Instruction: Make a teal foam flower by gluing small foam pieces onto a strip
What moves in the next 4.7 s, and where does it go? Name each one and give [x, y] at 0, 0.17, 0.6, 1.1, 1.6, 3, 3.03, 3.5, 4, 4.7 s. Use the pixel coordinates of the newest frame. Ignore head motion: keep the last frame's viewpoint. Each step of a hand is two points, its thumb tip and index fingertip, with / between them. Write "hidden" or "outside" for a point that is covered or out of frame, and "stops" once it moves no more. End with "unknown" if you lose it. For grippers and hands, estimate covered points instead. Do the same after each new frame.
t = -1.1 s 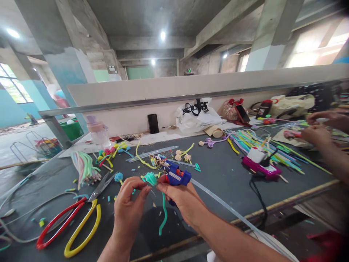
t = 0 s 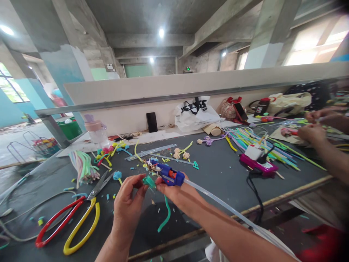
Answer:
teal foam flower with long stem: [151, 183] [151, 183] [151, 184] [151, 182] [150, 187] [142, 183] [143, 179] [157, 161] [152, 168] [141, 170]
blue hot glue gun: [169, 175] [168, 175] [168, 175] [169, 177] [164, 179] [167, 177] [169, 175] [180, 165] [176, 172] [181, 168]
left hand: [144, 186]/[143, 177] [144, 186]/[145, 181] [145, 186]/[145, 184] [145, 183]/[140, 177] [145, 184]/[144, 181] [133, 183]/[135, 173] [135, 183]/[138, 174] [173, 197]/[167, 199] [159, 180]/[155, 174] [150, 179]/[147, 178]
right hand: [156, 184]/[156, 184] [158, 185]/[157, 183] [158, 184]/[156, 183] [160, 183]/[159, 183] [157, 185]/[158, 189] [152, 194]/[154, 190] [153, 191]/[155, 188] [162, 173]/[165, 172] [158, 180]/[161, 181] [162, 172]/[162, 173]

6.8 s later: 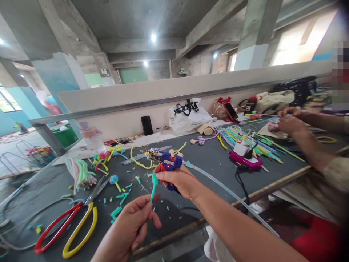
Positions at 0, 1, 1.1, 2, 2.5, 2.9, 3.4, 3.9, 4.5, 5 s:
teal foam flower with long stem: [154, 182] [150, 189] [150, 190] [121, 178] [120, 180] [121, 180] [123, 180] [98, 190] [57, 243] [61, 240]
blue hot glue gun: [169, 162] [164, 169] [165, 168] [155, 178] [153, 182] [152, 182] [153, 181] [158, 170] [118, 190] [126, 181]
left hand: [155, 201]/[159, 201] [153, 192]/[155, 191] [152, 194]/[154, 192] [121, 182]/[121, 184] [121, 184]/[122, 181] [123, 184]/[122, 180] [123, 184]/[123, 182] [100, 198]/[96, 200] [49, 261]/[56, 252] [56, 254]/[63, 244]
right hand: [157, 175]/[156, 173] [151, 184]/[149, 179] [151, 183]/[150, 179] [139, 192]/[147, 193] [137, 195]/[146, 198] [137, 196]/[139, 196] [139, 195]/[147, 197] [148, 179]/[150, 181] [126, 199]/[122, 200] [122, 192]/[124, 192]

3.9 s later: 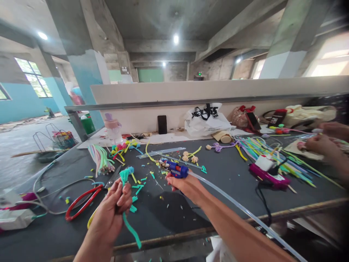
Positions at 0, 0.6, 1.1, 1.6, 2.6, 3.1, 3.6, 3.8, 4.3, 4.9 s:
teal foam flower with long stem: [125, 177] [90, 216] [94, 213] [156, 169] [174, 180] [174, 181] [173, 180] [172, 179] [173, 180] [174, 182]
blue hot glue gun: [177, 170] [135, 182] [144, 175] [189, 164] [187, 171] [183, 174] [182, 174] [190, 171] [186, 174] [184, 174]
left hand: [127, 184]/[123, 186] [86, 229]/[88, 223] [91, 225]/[94, 218] [157, 172]/[157, 171] [174, 181]/[173, 179] [175, 183]/[173, 180] [176, 182]/[173, 183] [174, 182]/[173, 182] [175, 184]/[174, 183] [176, 186]/[175, 185]
right hand: [167, 176]/[168, 178] [143, 191]/[139, 191] [142, 184]/[143, 184] [177, 172]/[176, 171] [180, 182]/[178, 178] [178, 183]/[177, 178] [176, 183]/[178, 179] [180, 179]/[180, 178] stops

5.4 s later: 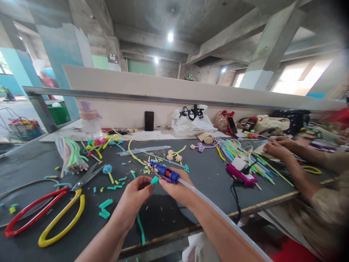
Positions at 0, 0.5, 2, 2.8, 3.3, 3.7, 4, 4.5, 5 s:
teal foam flower with long stem: [154, 181] [150, 179] [151, 176] [160, 172] [158, 175] [165, 166] [164, 166] [157, 166] [159, 169]
blue hot glue gun: [166, 173] [175, 163] [189, 179] stops
left hand: [156, 184]/[154, 184] [151, 181]/[148, 181] [149, 181]/[153, 177] [159, 193]/[160, 175] [145, 180]/[146, 182] [154, 158]/[156, 168] [163, 171]/[162, 163] [155, 163]/[155, 159] [158, 167]/[158, 163]
right hand: [161, 180]/[159, 176] [171, 172]/[173, 166] [158, 180]/[157, 177] [160, 176]/[161, 183] [159, 179]/[155, 178] [167, 172]/[164, 169] [166, 174]/[164, 170] [166, 165]/[157, 171] [164, 170]/[161, 173]

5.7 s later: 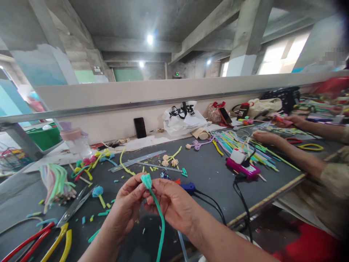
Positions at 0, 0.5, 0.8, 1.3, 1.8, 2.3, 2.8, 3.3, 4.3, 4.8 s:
teal foam flower with long stem: [147, 183] [153, 178] [152, 178] [152, 179] [146, 180] [145, 192] [132, 207] [129, 209] [139, 190] [130, 205]
left hand: [146, 184]/[145, 177] [131, 174]/[135, 173] [138, 176]/[135, 191] [151, 186]/[150, 183] [150, 186]/[150, 182] [144, 201]/[145, 193] [135, 213]/[133, 201] [133, 210]/[133, 207] [98, 236]/[90, 252] unknown
right hand: [154, 181]/[149, 185] [157, 180]/[154, 183] [157, 179]/[153, 181] [154, 183]/[155, 187] [149, 188]/[145, 187] [149, 196]/[152, 194] [132, 217]/[140, 208] [135, 203]/[136, 205] [143, 187]/[145, 186] [137, 205]/[140, 200]

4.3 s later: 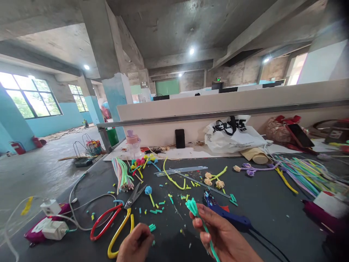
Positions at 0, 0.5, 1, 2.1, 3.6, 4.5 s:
teal foam flower with long stem: [193, 208] [187, 220] [185, 221] [184, 220] [186, 215] [172, 220]
right hand: [198, 207]/[197, 206] [195, 223]/[194, 219] [191, 223]/[191, 218] [188, 222]/[187, 216] [188, 214]/[188, 212] [181, 225]/[178, 217]

